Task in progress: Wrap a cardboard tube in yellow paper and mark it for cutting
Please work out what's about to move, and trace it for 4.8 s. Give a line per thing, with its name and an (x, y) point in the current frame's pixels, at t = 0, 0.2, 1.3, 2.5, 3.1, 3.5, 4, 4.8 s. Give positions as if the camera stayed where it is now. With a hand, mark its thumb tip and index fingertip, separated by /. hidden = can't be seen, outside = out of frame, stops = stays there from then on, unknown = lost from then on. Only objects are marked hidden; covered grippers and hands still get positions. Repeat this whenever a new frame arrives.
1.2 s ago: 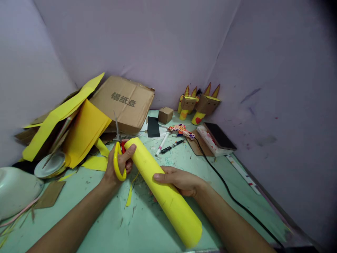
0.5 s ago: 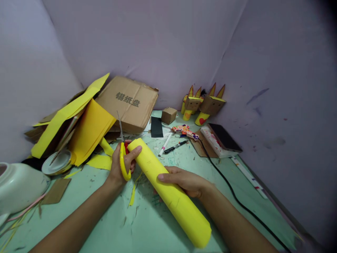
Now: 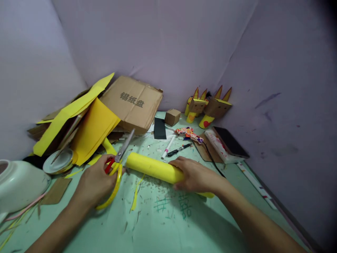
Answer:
red and yellow scissors: (115, 164) (113, 165) (107, 169) stops
white marker with pink band: (168, 147) (168, 147) (161, 150) (144, 163) (155, 164) (152, 164) stops
left hand: (123, 166)/(116, 159) (113, 169)/(110, 160) (137, 161)/(137, 155) (139, 160)/(139, 161) stops
right hand: (176, 185)/(169, 167) (179, 153)/(177, 153) (163, 154)/(158, 151) (155, 165)/(149, 163) (166, 166)/(161, 165) (162, 167)/(161, 166) stops

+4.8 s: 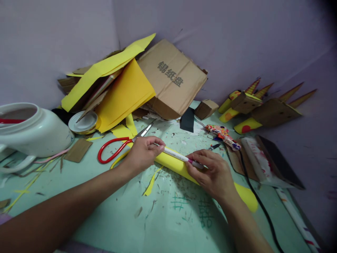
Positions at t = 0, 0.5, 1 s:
white marker with pink band: (180, 157) (180, 156) (200, 161)
left hand: (165, 147)/(165, 148) (165, 147)/(165, 145) (165, 149)/(164, 141)
right hand: (188, 162)/(185, 161) (189, 162)/(186, 161) (208, 168)/(206, 167)

